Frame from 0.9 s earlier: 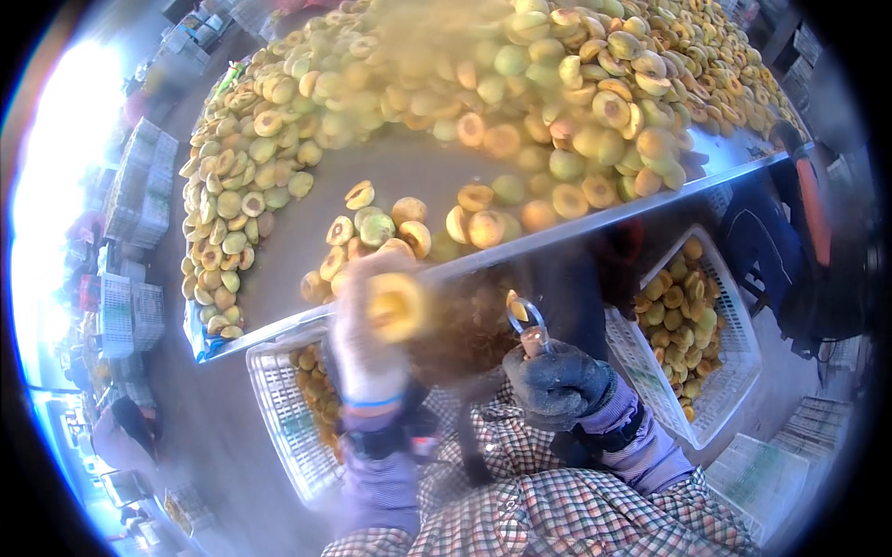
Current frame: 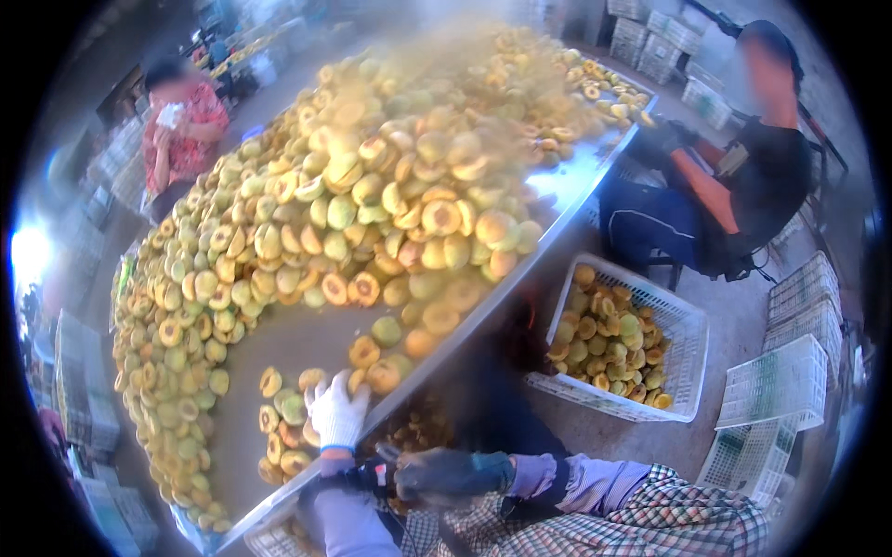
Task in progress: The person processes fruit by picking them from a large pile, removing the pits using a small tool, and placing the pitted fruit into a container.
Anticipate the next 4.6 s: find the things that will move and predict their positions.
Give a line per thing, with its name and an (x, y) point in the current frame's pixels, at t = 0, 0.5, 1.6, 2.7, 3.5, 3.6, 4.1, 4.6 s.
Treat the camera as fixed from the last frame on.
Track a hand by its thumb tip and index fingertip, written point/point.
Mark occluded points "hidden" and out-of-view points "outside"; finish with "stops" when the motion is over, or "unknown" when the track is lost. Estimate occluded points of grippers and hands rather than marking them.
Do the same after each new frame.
metal pitting tool: (389, 454) (386, 422) (411, 469) (408, 472) (419, 487) (414, 501) (408, 487) (398, 470)
yellow peach half: (357, 380) (364, 454) (378, 463) (383, 464) (403, 474) (381, 474) hidden hidden
left hand: (364, 387)/(348, 375) (375, 471)/(359, 437) (332, 459)/(345, 433) (349, 468)/(343, 442) (335, 452)/(393, 450) (318, 455)/(364, 453) (318, 437)/(304, 422) (329, 405)/(309, 396)
right hand: (399, 490)/(404, 494) (386, 445)/(385, 454) (414, 495)/(404, 470) (409, 506)/(401, 495) (434, 529)/(438, 536) (427, 532)/(433, 540) (425, 506)/(419, 508) (413, 490)/(416, 491)

